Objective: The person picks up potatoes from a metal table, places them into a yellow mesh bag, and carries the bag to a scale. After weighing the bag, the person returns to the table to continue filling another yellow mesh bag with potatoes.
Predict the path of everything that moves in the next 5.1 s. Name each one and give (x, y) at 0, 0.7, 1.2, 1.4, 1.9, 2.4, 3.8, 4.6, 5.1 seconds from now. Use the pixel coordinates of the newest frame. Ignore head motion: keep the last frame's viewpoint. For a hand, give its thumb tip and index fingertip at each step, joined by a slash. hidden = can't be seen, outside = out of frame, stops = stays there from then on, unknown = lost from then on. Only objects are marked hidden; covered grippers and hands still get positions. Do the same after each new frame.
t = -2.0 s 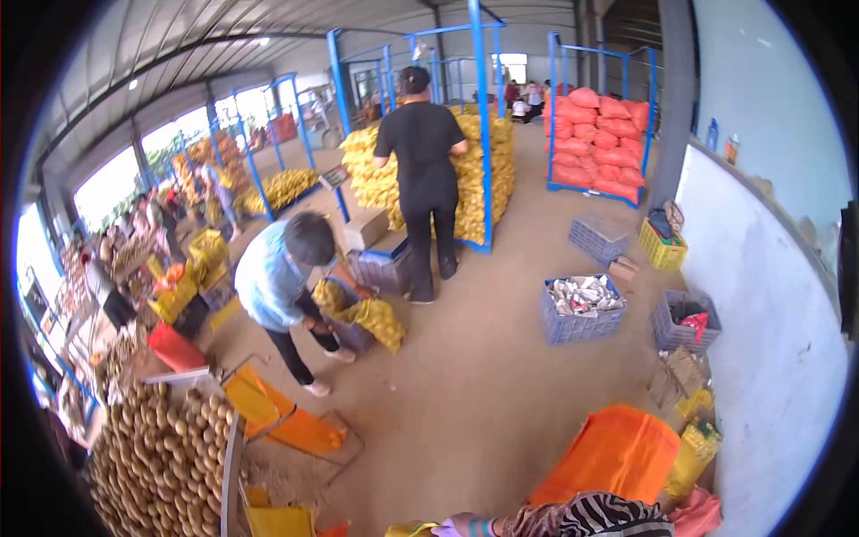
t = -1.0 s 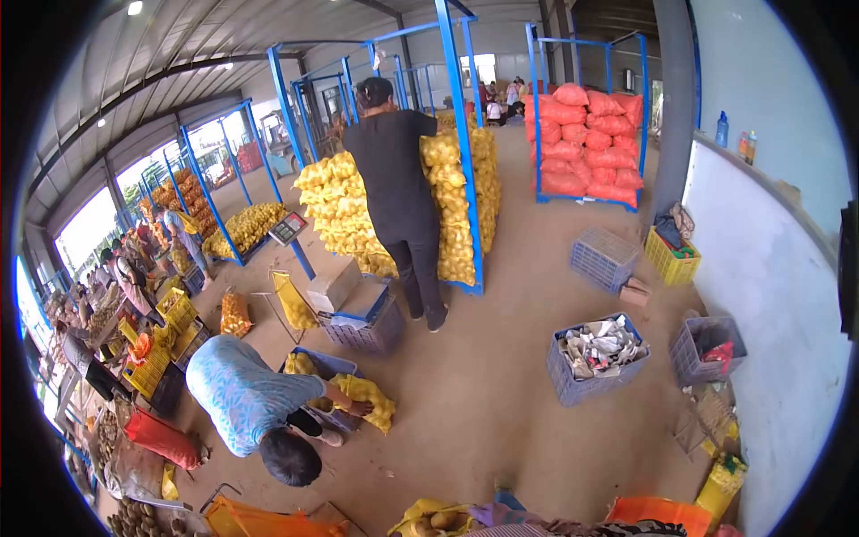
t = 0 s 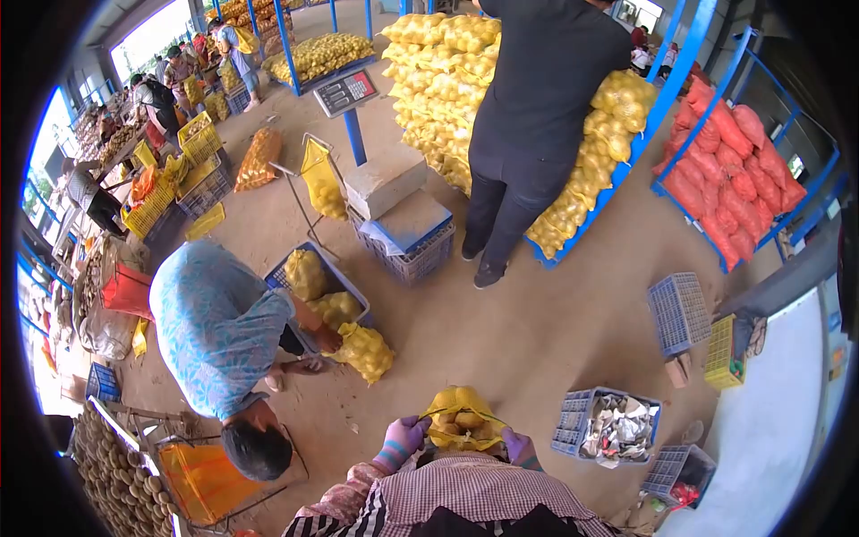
yellow mesh bag filled with potatoes: (460, 420) (439, 278) (421, 195) (412, 184) (401, 188) (399, 187) (399, 187) hidden hidden
left hand: (428, 419)/(428, 426) (410, 229)/(415, 240) (392, 138)/(393, 149) (386, 131)/(386, 141) (367, 144)/(369, 152) (346, 236)/(349, 240) outside outside outside
right hand: (504, 426)/(497, 445) (479, 243)/(484, 263) (436, 154)/(438, 168) (421, 145)/(421, 158) (405, 148)/(406, 158) (402, 161)/(401, 170) (335, 464)/(341, 463) outside outside

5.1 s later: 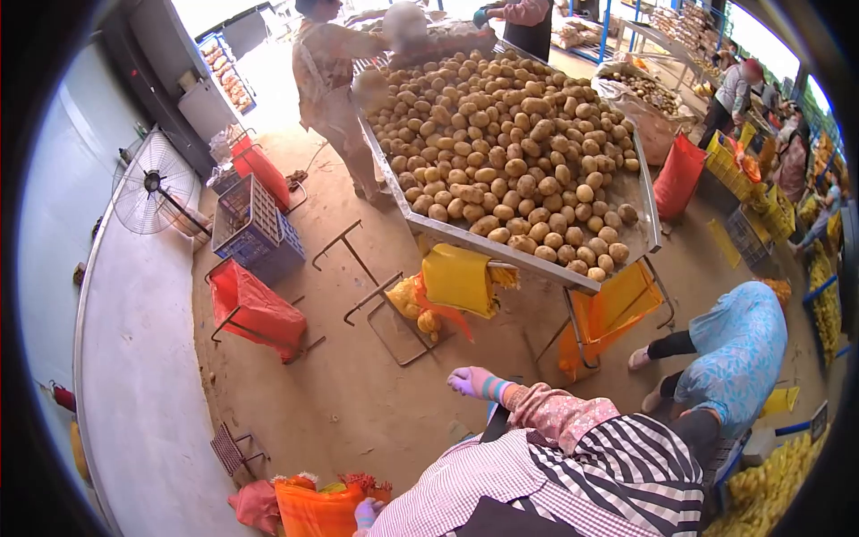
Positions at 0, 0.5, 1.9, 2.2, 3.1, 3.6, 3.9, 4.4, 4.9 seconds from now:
empty yellow mesh bag: (458, 278) (458, 278) (444, 281) (437, 277) (410, 350) (350, 358) (335, 354) (336, 377) (360, 387)
left hand: (371, 492)/(370, 492) (380, 415)/(383, 420) (379, 368)/(383, 372) (385, 373)/(389, 377) (398, 352)/(397, 348) (339, 370)/(340, 361) (314, 386)/(312, 376) (284, 392)/(277, 381) (319, 381)/(319, 368)
right hand: (449, 381)/(451, 381) (464, 290)/(459, 271) (458, 273)/(461, 270) (453, 275)/(456, 272) (438, 292)/(435, 278) (410, 301)/(410, 282) (344, 325)/(352, 301) (316, 340)/(312, 332) (319, 367)/(306, 356)

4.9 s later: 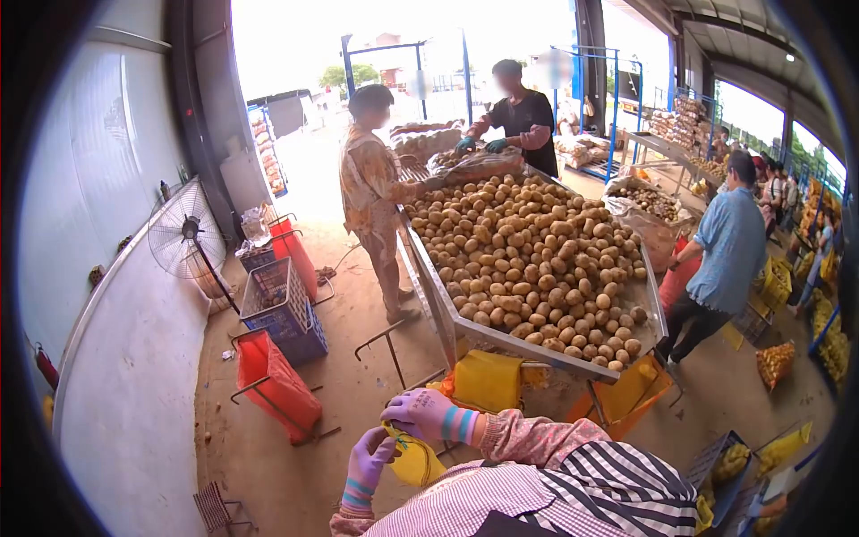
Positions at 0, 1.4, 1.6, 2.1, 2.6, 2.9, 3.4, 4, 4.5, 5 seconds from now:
empty yellow mesh bag: (415, 458) (361, 454) (375, 457) (395, 460) (391, 458) (389, 474) (382, 489) (372, 467) (336, 401) (398, 375)
left hand: (394, 441)/(391, 431) (347, 446)/(347, 441) (360, 444)/(360, 442) (362, 450)/(367, 448) (354, 467)/(356, 464) (336, 467)/(337, 467) (359, 456)/(357, 452) (333, 468)/(332, 466) (304, 382)/(302, 380) (367, 362)/(367, 360)
right hand: (396, 428)/(384, 417) (368, 452)/(369, 445) (373, 464)/(372, 447) (375, 457)/(377, 455) (382, 429)/(384, 432) (409, 454)/(413, 457) (378, 458)/(372, 445) (377, 430)/(372, 427) (351, 374)/(349, 371) (410, 348)/(407, 343)

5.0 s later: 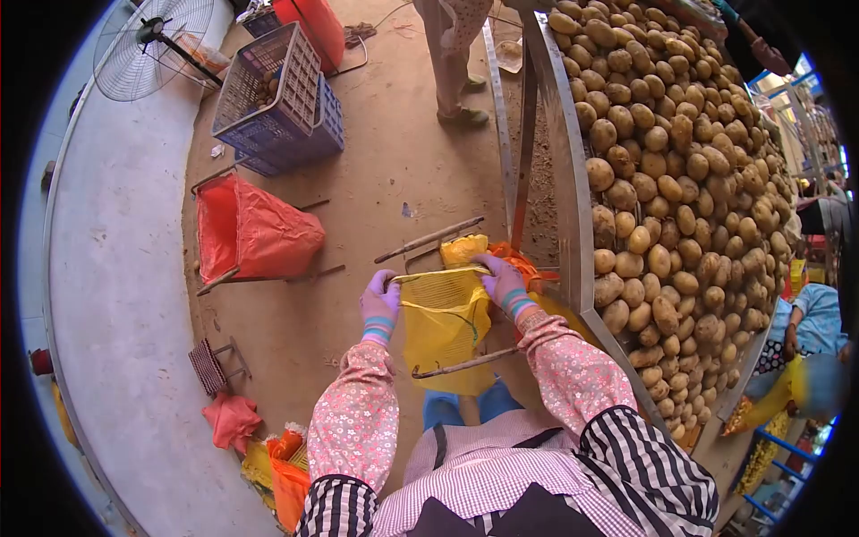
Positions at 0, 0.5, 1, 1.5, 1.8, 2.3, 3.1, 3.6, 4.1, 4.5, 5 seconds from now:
empty yellow mesh bag: (444, 326) (457, 306) (459, 297) (454, 298) (457, 297) (456, 276) (453, 282) (451, 290) (451, 288) (454, 300) (454, 314)
left hand: (395, 282)/(395, 275) (402, 272)/(401, 269) (402, 265)/(400, 257) (396, 259)/(398, 252) (402, 259)/(402, 257) (413, 293)/(411, 287) (408, 311)/(408, 303) (408, 313)/(409, 309) (411, 311)/(413, 309) (415, 327)/(415, 328) (418, 340)/(421, 357)
right hand: (476, 274)/(473, 258) (494, 250)/(490, 239) (493, 236)/(488, 214) (486, 228)/(479, 220) (486, 232)/(482, 227) (496, 279)/(504, 263) (503, 295)/(508, 291) (497, 300)/(504, 297) (500, 296)/(506, 295) (504, 313)/(510, 311) (506, 321)/(513, 329)

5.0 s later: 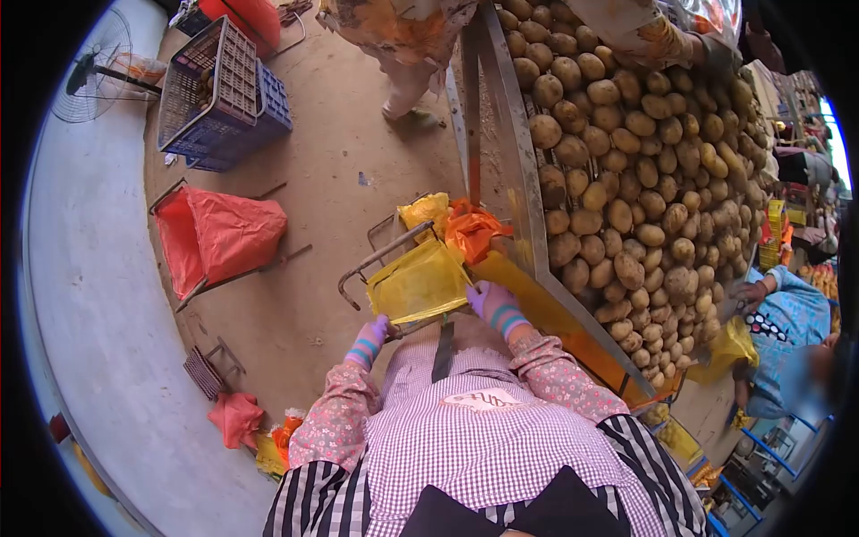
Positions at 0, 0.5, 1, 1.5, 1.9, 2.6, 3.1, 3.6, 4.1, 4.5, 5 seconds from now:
empty yellow mesh bag: (417, 283) (418, 284) (417, 276) (406, 276) (426, 266) stops
left hand: (385, 316)/(392, 330) (388, 316)/(392, 312) (388, 307)/(391, 314) (386, 308)/(386, 312) (387, 306)/(385, 305) (601, 295)/(631, 273) (590, 277)/(614, 259) (588, 272)/(605, 250) (591, 278)/(606, 254) (592, 288)/(612, 268) (592, 287)/(616, 269)
right hand: (466, 288)/(475, 294) (468, 281)/(470, 289) (468, 278)/(465, 283) (494, 300)/(489, 299) (529, 379)/(527, 378) (512, 410)/(508, 409) (501, 373)/(498, 373) (496, 325)/(493, 326) (481, 277)/(485, 270) (477, 346)/(477, 345) (550, 393)/(539, 394)

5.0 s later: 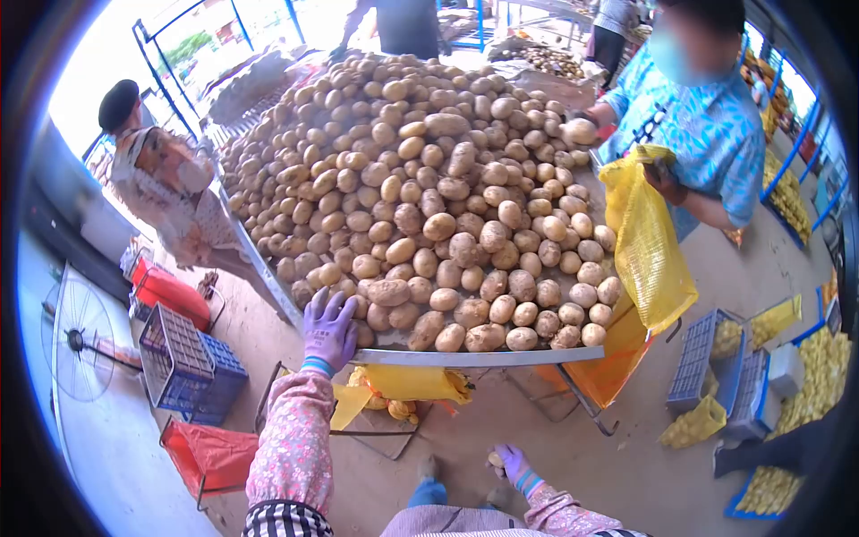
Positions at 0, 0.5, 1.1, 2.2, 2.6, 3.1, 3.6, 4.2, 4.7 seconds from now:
small pale potato: (495, 460) (415, 415) (353, 467) hidden hidden hidden hidden hidden hidden
round yellowish potato: (330, 301) (330, 301) (330, 301) (330, 301) (330, 301) (331, 311) (341, 327) (338, 319) (421, 318)
large brown potato: (464, 248) (464, 248) (464, 248) (464, 248) (464, 248) (464, 248) (464, 248) (470, 243) (452, 302)
left hand: (353, 328)/(354, 300) (349, 327)/(335, 296) (360, 472)/(342, 446) (247, 406)/(257, 400) (332, 318)/(314, 287) (330, 297)/(335, 293) (336, 303)/(344, 301) (342, 300)/(350, 301) (427, 281)/(444, 276)
right hand: (495, 445)/(489, 454) (401, 417)/(406, 408) (347, 452)/(361, 459) (449, 491)/(453, 487) outside (572, 450)/(574, 444) (453, 251)/(469, 218) (469, 245)/(477, 218) (466, 262)/(467, 240)

